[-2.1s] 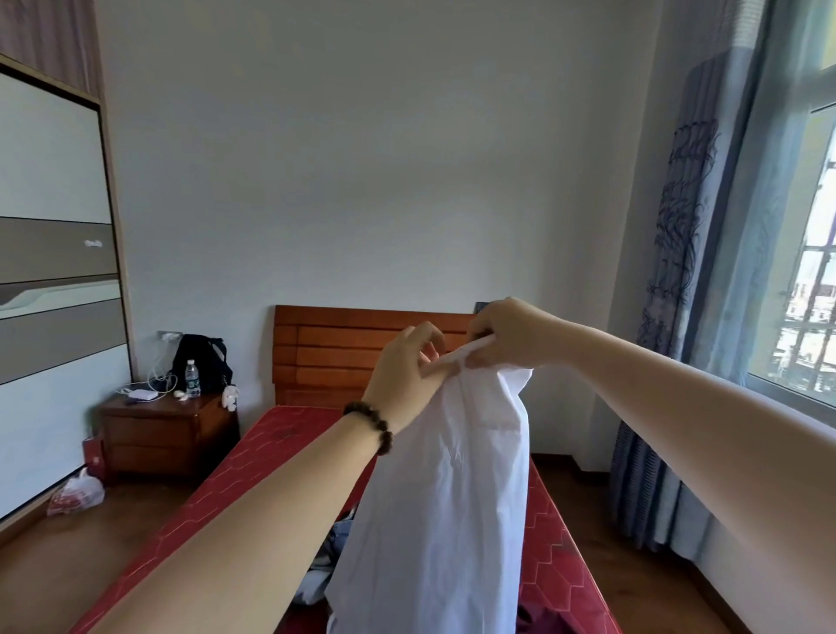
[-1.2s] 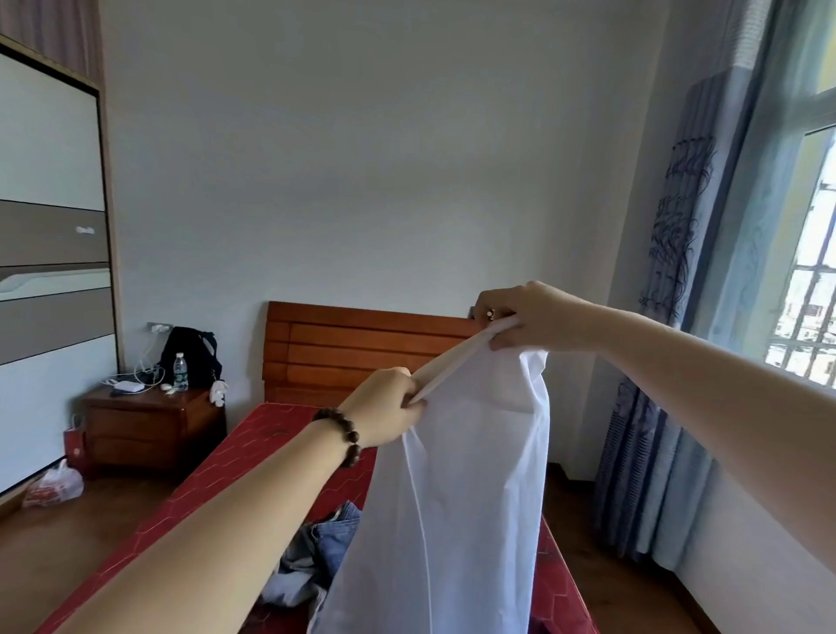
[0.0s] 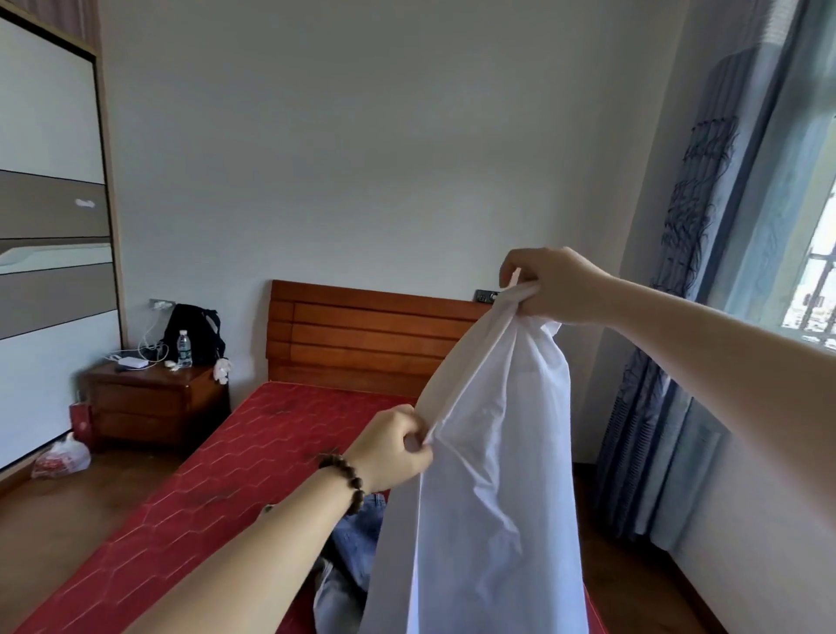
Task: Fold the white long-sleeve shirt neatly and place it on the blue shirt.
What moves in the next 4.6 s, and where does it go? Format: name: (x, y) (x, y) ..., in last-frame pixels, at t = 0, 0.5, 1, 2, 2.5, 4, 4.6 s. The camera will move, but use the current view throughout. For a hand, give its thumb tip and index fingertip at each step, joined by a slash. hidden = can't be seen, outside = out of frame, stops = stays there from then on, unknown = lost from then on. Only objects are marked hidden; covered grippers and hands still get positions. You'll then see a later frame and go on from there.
white long-sleeve shirt: (490, 490) (476, 458) (426, 516) outside outside outside outside
left hand: (431, 444)/(435, 448) (423, 359)/(415, 375) (385, 503)/(375, 503) outside outside outside outside
right hand: (525, 300)/(507, 291) (563, 296)/(552, 286) (485, 306)/(474, 304) (731, 622)/(729, 632) outside outside outside

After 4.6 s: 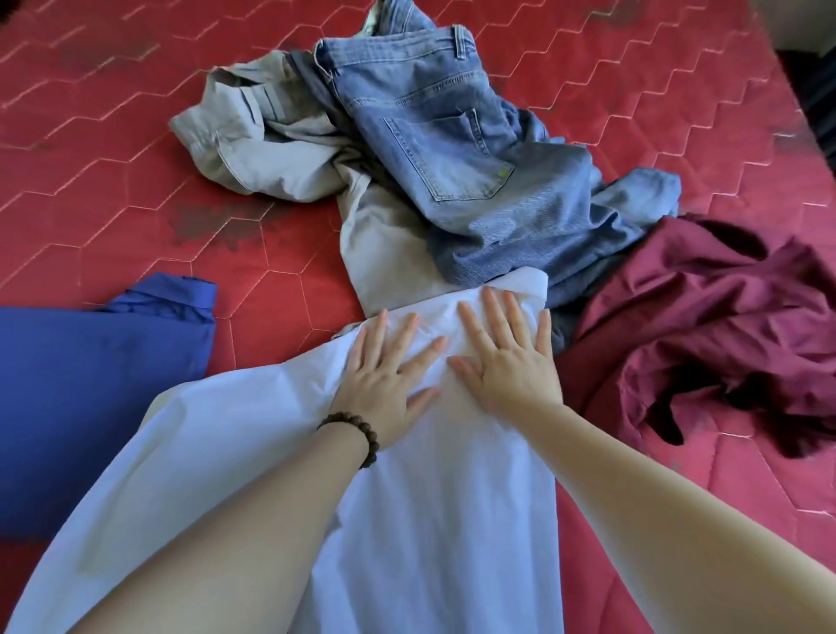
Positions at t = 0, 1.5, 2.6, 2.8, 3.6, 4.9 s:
white long-sleeve shirt: (438, 510) outside outside outside (336, 547) (305, 547)
left hand: (431, 388)/(437, 338) outside outside outside (2, 528)/(34, 453) outside
right hand: (456, 353)/(469, 300) outside (168, 578)/(86, 497) (187, 537)/(171, 454) (201, 510)/(187, 450) (249, 437)/(288, 391)

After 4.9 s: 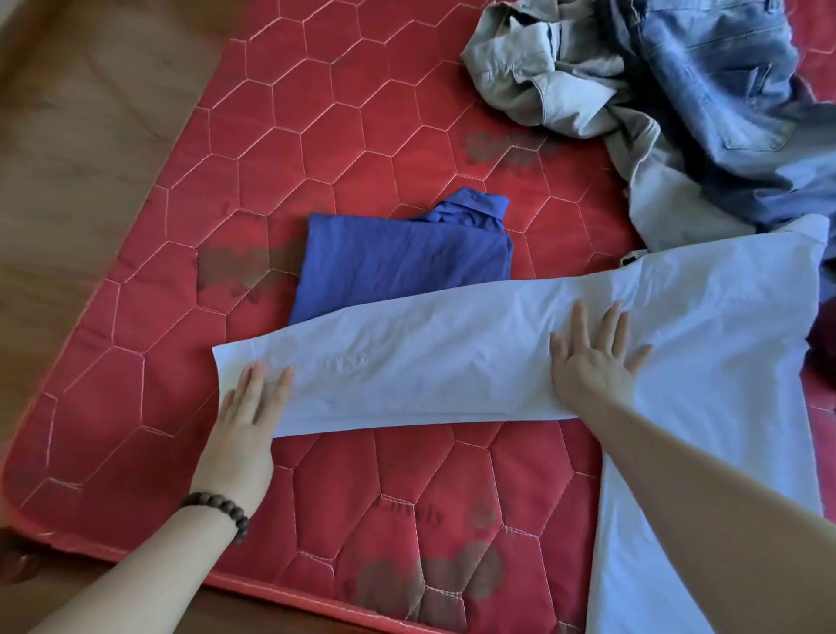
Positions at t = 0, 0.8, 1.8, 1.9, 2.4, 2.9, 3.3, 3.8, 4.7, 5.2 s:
white long-sleeve shirt: (699, 405) (617, 401) (597, 407) (598, 409) (762, 433) (801, 461) (744, 444) (719, 441) (714, 428) (705, 432)
left hand: (235, 444)/(278, 365) (238, 438)/(249, 429) (247, 415)/(256, 359) (239, 407)/(251, 361) (355, 345)/(240, 282) (649, 391)/(639, 320) (666, 409)/(698, 351) (726, 436)/(724, 372) (770, 405)/(763, 352) outside
right hand: (558, 333)/(581, 302) (308, 415)/(296, 369) (304, 432)/(273, 399) (289, 442)/(267, 385) (377, 322)/(355, 269) outside outside outside outside outside

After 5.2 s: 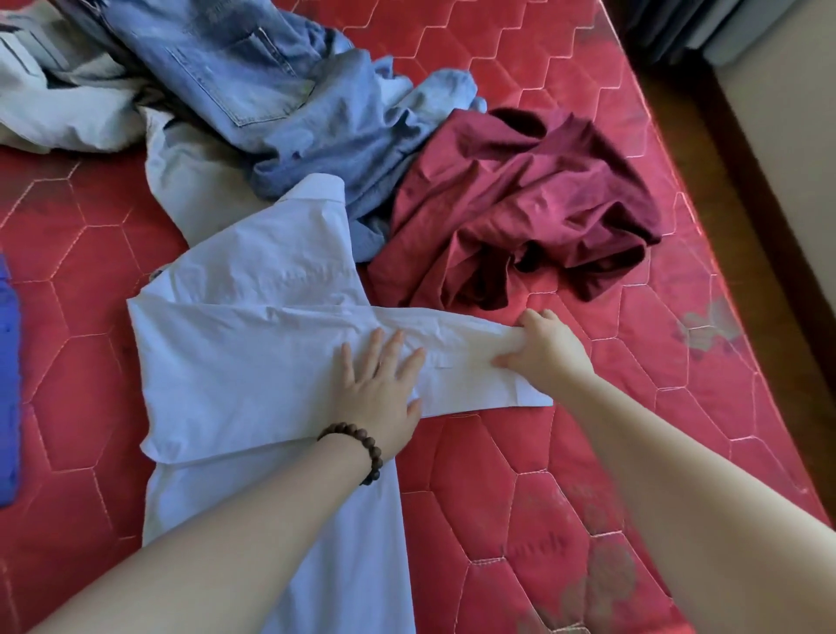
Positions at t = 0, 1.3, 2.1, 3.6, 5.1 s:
white long-sleeve shirt: (274, 431) (275, 430) (276, 464) (245, 548) (260, 454)
left hand: (416, 392)/(420, 342) (258, 398)/(258, 353) (276, 525)/(260, 465) outside (271, 610)/(276, 543)
right hand: (493, 359)/(517, 337) (289, 388)/(288, 344) (281, 519)/(278, 463) outside (279, 610)/(279, 552)

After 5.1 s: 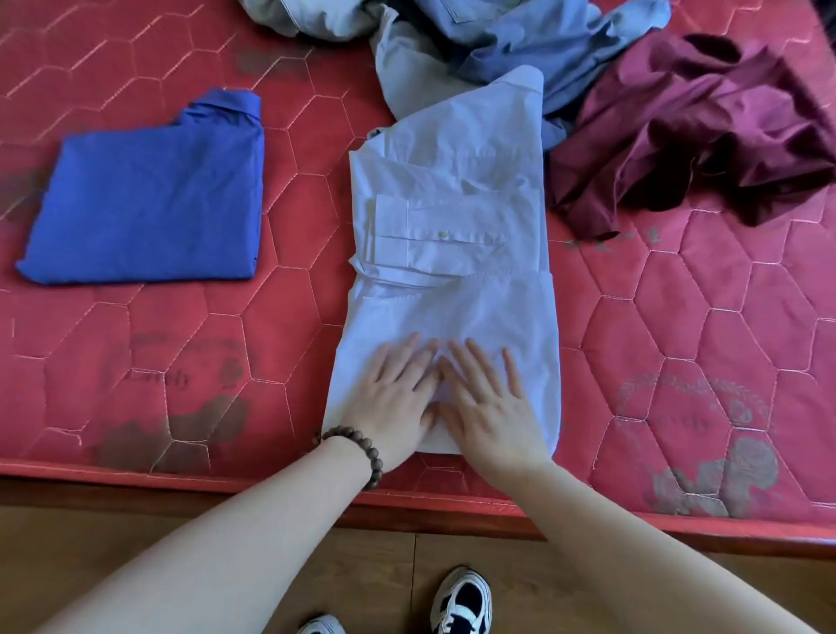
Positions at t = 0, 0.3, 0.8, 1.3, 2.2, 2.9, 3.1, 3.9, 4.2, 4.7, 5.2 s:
white long-sleeve shirt: (451, 275) (454, 278) (449, 268) (456, 296) (456, 303) (467, 191) (450, 220) (456, 214) (446, 256) (441, 273) (442, 275)
left hand: (435, 406)/(444, 357) (403, 377)/(393, 328) (420, 444)/(446, 391) (416, 495)/(430, 427) (302, 401)/(377, 369) (358, 175)/(348, 191) (368, 203)/(361, 217) (365, 197)/(354, 225) (344, 251)/(348, 275) (345, 225)/(339, 239) (361, 244)/(360, 245)
right hand: (449, 400)/(450, 360) (529, 390)/(532, 348) (499, 449)/(479, 401) (522, 487)/(503, 440) (621, 429)/(542, 391) (571, 181)/(582, 215) (518, 210)/(527, 234) (533, 207)/(545, 226) (528, 243)/(528, 268) (515, 207)/(514, 212) (496, 208)/(513, 223)

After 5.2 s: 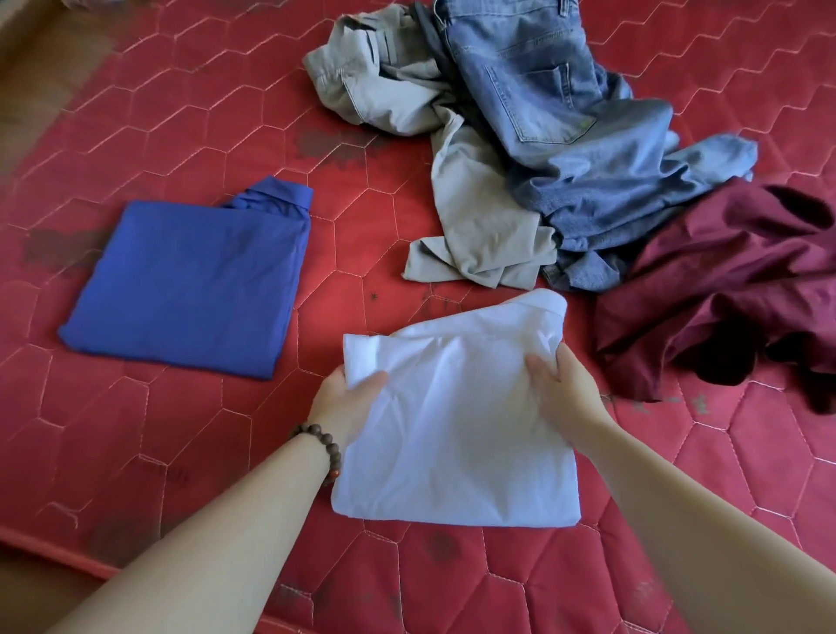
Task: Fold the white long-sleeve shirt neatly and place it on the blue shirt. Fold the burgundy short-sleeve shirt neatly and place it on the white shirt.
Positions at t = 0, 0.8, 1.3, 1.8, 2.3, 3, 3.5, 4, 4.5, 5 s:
white long-sleeve shirt: (460, 418) (163, 268) (182, 270) (188, 288) (206, 296) (202, 298) (204, 286) (213, 288) (208, 287) (201, 284)
left hand: (382, 371)/(382, 369) (67, 196)/(52, 230) (102, 243)/(81, 261) (104, 272)/(96, 274) (197, 290)/(208, 254) (195, 237)/(181, 229) (200, 273)/(218, 242) (195, 253)/(202, 218) (178, 330)/(192, 288) (159, 303)/(167, 262)
right hand: (529, 352)/(545, 374) (271, 233)/(249, 243) (269, 250)/(265, 261) (275, 264)/(297, 248) (232, 269)/(246, 237) (256, 234)/(266, 236) (242, 241)/(248, 215) (235, 266)/(251, 229) (191, 327)/(213, 290) (244, 315)/(257, 284)

